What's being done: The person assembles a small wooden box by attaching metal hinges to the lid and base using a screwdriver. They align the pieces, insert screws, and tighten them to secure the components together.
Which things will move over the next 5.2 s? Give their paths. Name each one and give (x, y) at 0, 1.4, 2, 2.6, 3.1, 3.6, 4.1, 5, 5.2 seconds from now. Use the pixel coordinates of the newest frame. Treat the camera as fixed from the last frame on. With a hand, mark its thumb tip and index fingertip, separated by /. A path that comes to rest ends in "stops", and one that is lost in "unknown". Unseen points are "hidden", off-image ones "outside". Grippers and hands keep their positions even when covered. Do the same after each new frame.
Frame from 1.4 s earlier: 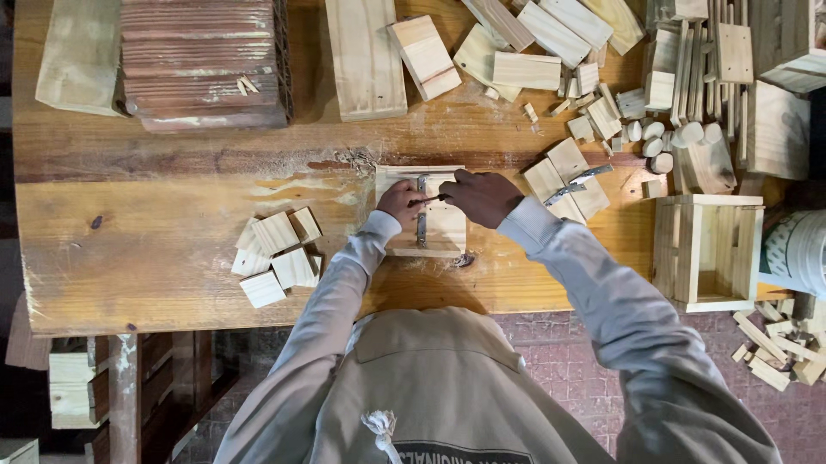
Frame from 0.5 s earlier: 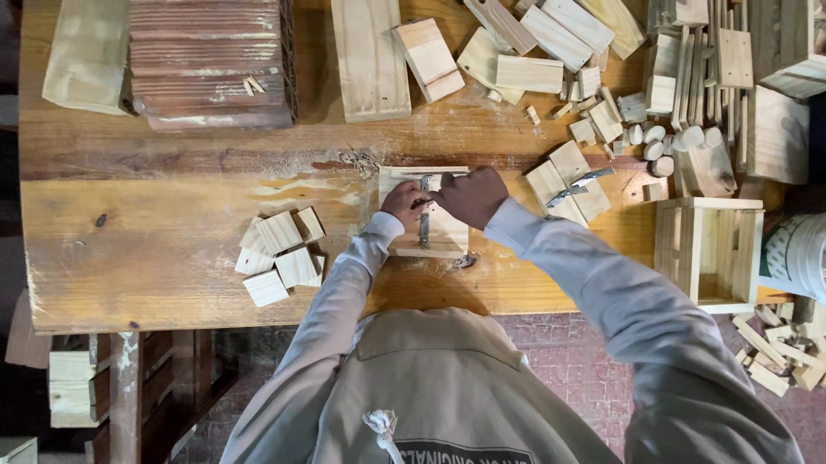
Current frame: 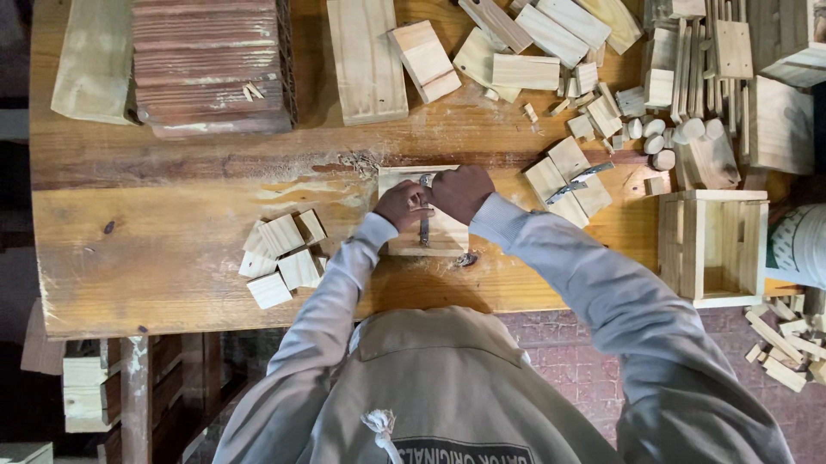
small wooden box with metal hinge on lid: (423, 213) (422, 213) (422, 213) (423, 212) (424, 212) (423, 211) (424, 214) (433, 215) (441, 218)
left hand: (433, 212)/(428, 196) (431, 197)/(427, 195) (426, 204)/(420, 204) (430, 201)/(416, 199) (427, 206)/(418, 200) (431, 206)/(430, 190) (426, 202)/(426, 189) (407, 225)/(385, 208) (400, 247)/(394, 237)
right hand: (429, 196)/(445, 192) (442, 194)/(439, 188) (431, 199)/(433, 198) (432, 196)/(432, 198) (425, 204)/(430, 197) (425, 197)/(434, 201) (435, 198)/(444, 204) (450, 199)/(451, 201) (455, 210)/(455, 216)

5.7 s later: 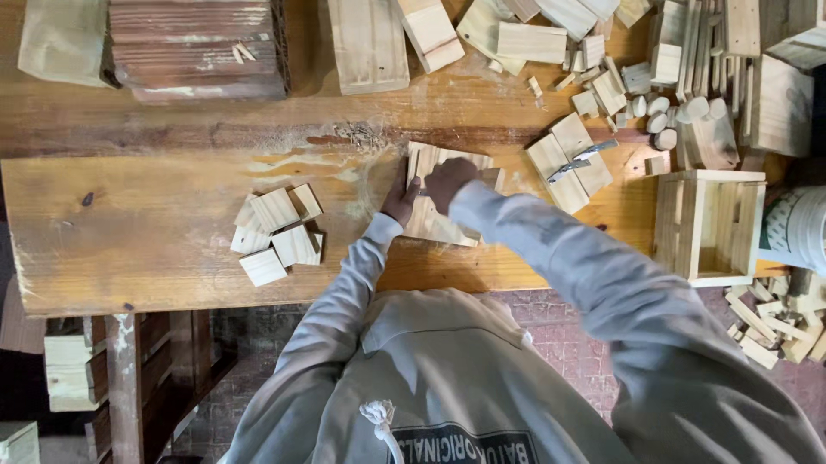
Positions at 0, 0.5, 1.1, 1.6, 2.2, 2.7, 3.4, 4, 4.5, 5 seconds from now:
black and yellow screwdriver: hidden hidden hidden hidden hidden hidden (452, 197) (484, 188) (488, 150) (499, 164)
left hand: (419, 174)/(404, 154) (420, 172)/(405, 152) (421, 174)/(410, 150) (444, 190)/(438, 190) (439, 196)/(430, 190) (436, 190)/(429, 188) (443, 204)/(447, 180) (374, 141)/(361, 136) (445, 238)/(442, 239) (420, 226)/(413, 225)
right hand: (441, 194)/(442, 192) (448, 191)/(445, 169) (458, 189)/(457, 185) (430, 202)/(445, 162) (435, 187)/(434, 193) (443, 192)/(437, 176) (448, 205)/(459, 190) (488, 195)/(503, 193) (493, 164)/(501, 157) (500, 166)/(504, 171)

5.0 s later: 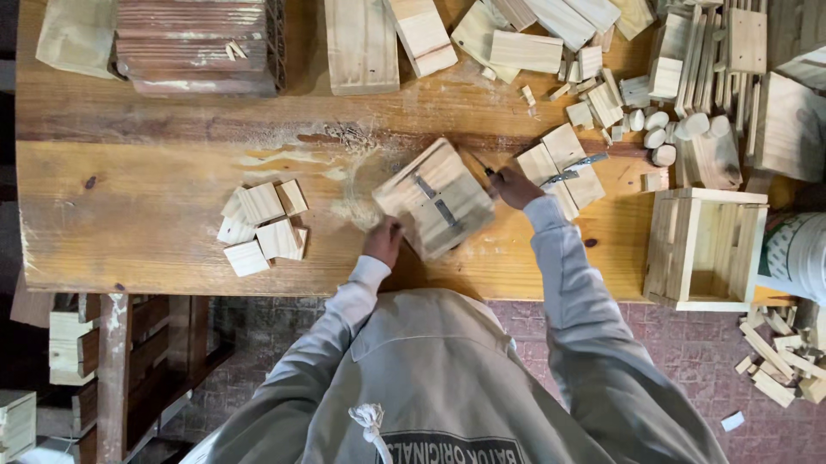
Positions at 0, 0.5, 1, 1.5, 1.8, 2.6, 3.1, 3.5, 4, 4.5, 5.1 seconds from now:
black and yellow screwdriver: (489, 171) (499, 207) (494, 227) (492, 228) (507, 211) (454, 182) (448, 181) (451, 180) (459, 182) stops
left hand: (406, 229)/(400, 227) (424, 193)/(422, 190) (427, 192)/(432, 188) (431, 187)/(434, 183) (432, 187)/(434, 183) (433, 188)/(430, 183) (430, 190)/(430, 185) (427, 194)/(424, 189) (432, 195)/(432, 187) stops
right hand: (488, 174)/(495, 179) (491, 215)/(490, 217) (492, 233)/(485, 231) (498, 230)/(488, 224) (506, 218)/(514, 219) (458, 190)/(458, 180) (453, 190)/(454, 179) (456, 186)/(461, 177) (465, 188)/(468, 180) stops

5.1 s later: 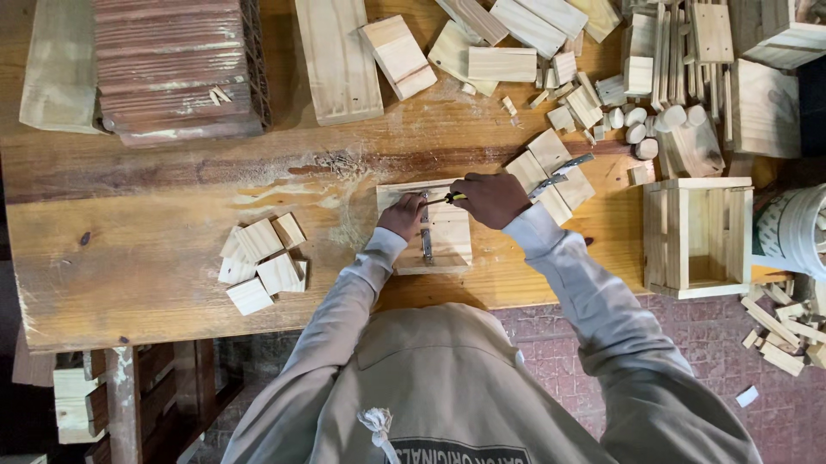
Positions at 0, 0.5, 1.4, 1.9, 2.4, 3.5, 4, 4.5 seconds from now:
black and yellow screwdriver: (450, 197) (453, 201) (457, 196) (448, 195) (478, 187) (503, 199) (503, 201) (493, 205)
left hand: (425, 209)/(423, 203) (424, 211)/(422, 205) (425, 210)/(424, 205) (422, 205)/(420, 201) (426, 206)/(422, 207) (450, 208)/(454, 202) (458, 204)/(461, 202) (448, 220)/(444, 213)
right hand: (456, 200)/(456, 191) (458, 204)/(456, 194) (461, 197)/(460, 191) (453, 199)/(452, 190) (485, 192)/(487, 185) (513, 200)/(512, 196) (513, 203)/(512, 198) (503, 206)/(501, 201)

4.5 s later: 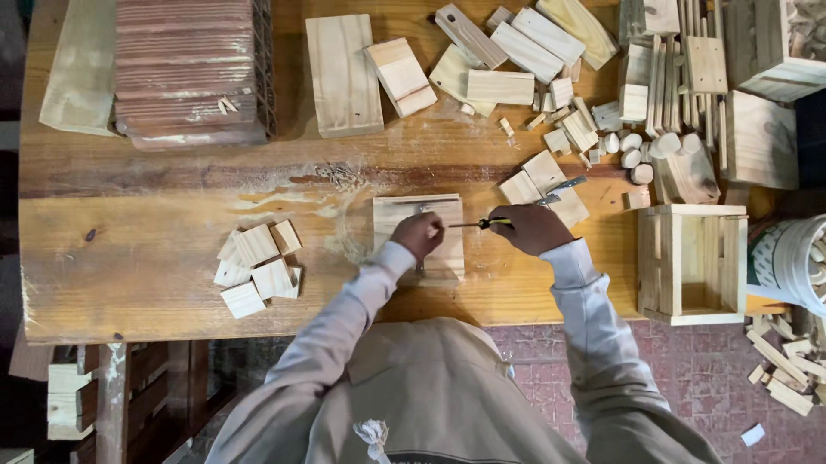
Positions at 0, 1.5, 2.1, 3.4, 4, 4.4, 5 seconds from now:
black and yellow screwdriver: (484, 223) (448, 219) (447, 219) (438, 214) (432, 210) (435, 212) (438, 214)
left hand: (442, 236)/(438, 229) (411, 218)/(412, 214) (411, 215)/(414, 211) (424, 223)/(421, 217) stops
right hand: (493, 224)/(493, 219) (452, 219)/(453, 215) (451, 220)/(452, 215) (445, 216)/(439, 208) (433, 222)/(443, 190) (435, 210)/(444, 192) (439, 211)/(462, 214)

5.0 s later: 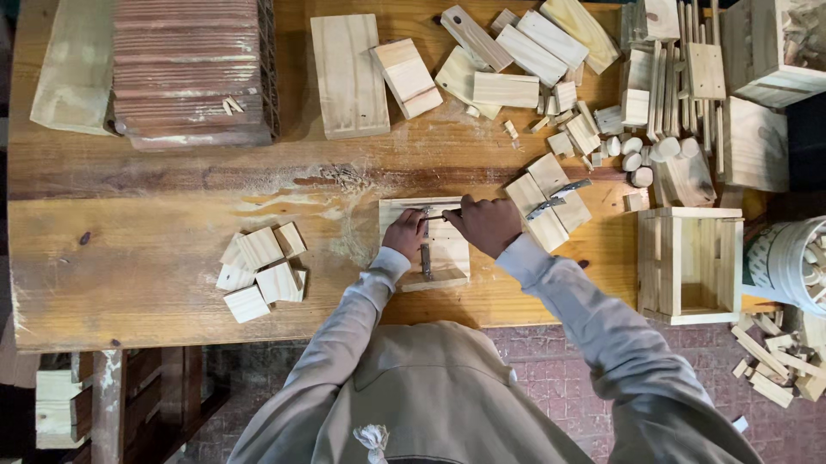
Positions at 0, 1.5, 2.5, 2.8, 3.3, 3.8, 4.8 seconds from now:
left hand: (425, 221)/(424, 218) (447, 219)/(446, 201) (429, 222)/(425, 218) stops
right hand: (448, 214)/(471, 216) (451, 210)/(456, 199) (448, 221)/(439, 211) (446, 219)/(449, 213) (445, 214)/(449, 222) (446, 211)/(446, 213) (460, 231)/(447, 213)

